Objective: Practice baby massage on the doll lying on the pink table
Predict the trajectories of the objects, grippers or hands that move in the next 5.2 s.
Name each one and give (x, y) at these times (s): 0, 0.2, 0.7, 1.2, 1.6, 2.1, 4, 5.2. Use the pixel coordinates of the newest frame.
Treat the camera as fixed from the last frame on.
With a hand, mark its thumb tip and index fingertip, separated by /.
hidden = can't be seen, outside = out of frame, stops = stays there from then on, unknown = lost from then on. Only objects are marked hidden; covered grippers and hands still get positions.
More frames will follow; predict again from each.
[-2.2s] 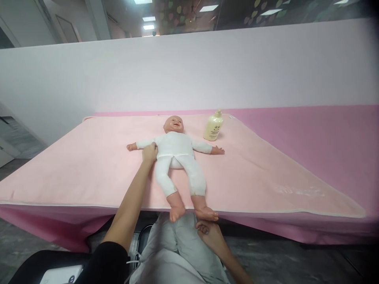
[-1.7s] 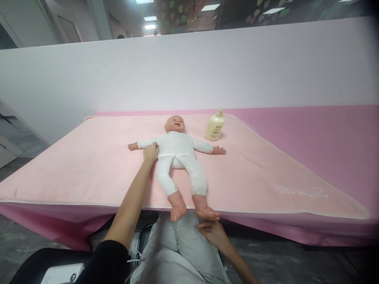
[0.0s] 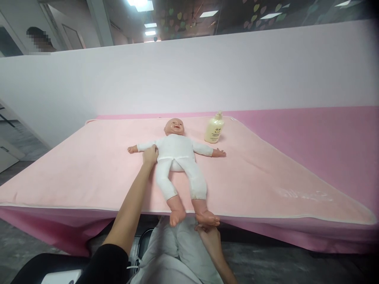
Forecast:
left hand: (156, 149)/(157, 150) (156, 150)/(157, 149) (156, 150)/(157, 150) (156, 150)/(157, 150) (156, 150)/(157, 150) (150, 148)/(148, 148) (150, 142)/(128, 139) (135, 139)/(124, 140)
right hand: (199, 227)/(195, 230) (199, 226)/(196, 231) (200, 233)/(197, 230) (202, 236)/(197, 234) (201, 233)/(198, 233) (205, 224)/(207, 232) (233, 186)/(224, 178) (220, 151)/(214, 150)

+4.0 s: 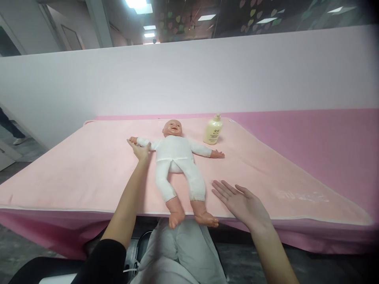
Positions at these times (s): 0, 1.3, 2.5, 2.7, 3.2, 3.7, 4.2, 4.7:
left hand: (149, 143)/(127, 140) (134, 141)/(122, 141) (129, 141)/(132, 144) (133, 140)/(133, 143) (129, 142)/(133, 144) (128, 142)/(133, 144) (130, 140)/(133, 143) (133, 140)/(133, 143)
right hand: (231, 187)/(222, 179) (218, 153)/(212, 152) (214, 144)/(218, 147) (217, 144)/(219, 148) (223, 144)/(219, 146) (214, 144)/(217, 147) stops

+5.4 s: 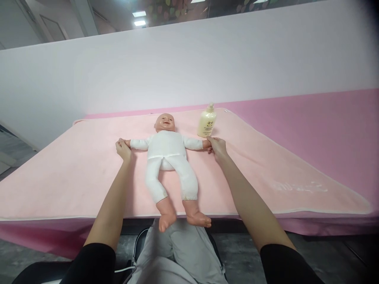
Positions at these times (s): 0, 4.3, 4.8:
baby doll with white cloth body: (167, 154) hidden (180, 157)

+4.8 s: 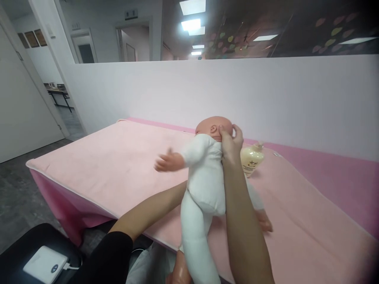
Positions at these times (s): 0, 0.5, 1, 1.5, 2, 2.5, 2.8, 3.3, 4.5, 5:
baby doll with white cloth body: (206, 185) (197, 185) (189, 184) stops
right hand: (221, 127)/(232, 124) (203, 144)/(206, 145) (194, 157)/(202, 153) (183, 199)/(185, 188) (187, 191)/(186, 191) (186, 192)/(185, 190) (204, 174)/(200, 175) (191, 178)/(189, 171) (195, 170)/(192, 169) (197, 169)/(193, 169)

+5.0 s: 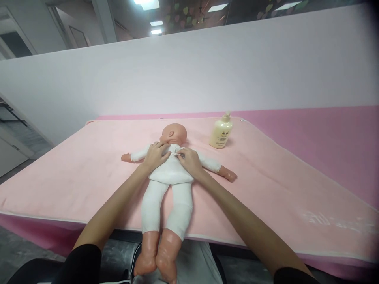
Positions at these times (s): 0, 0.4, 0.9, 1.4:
left hand: (169, 153)/(171, 147) (168, 150)/(168, 151) (167, 150)/(167, 149) (159, 152)/(164, 149)
right hand: (179, 155)/(175, 155) (180, 150)/(182, 143) (176, 149)/(177, 151) (180, 152)/(178, 148)

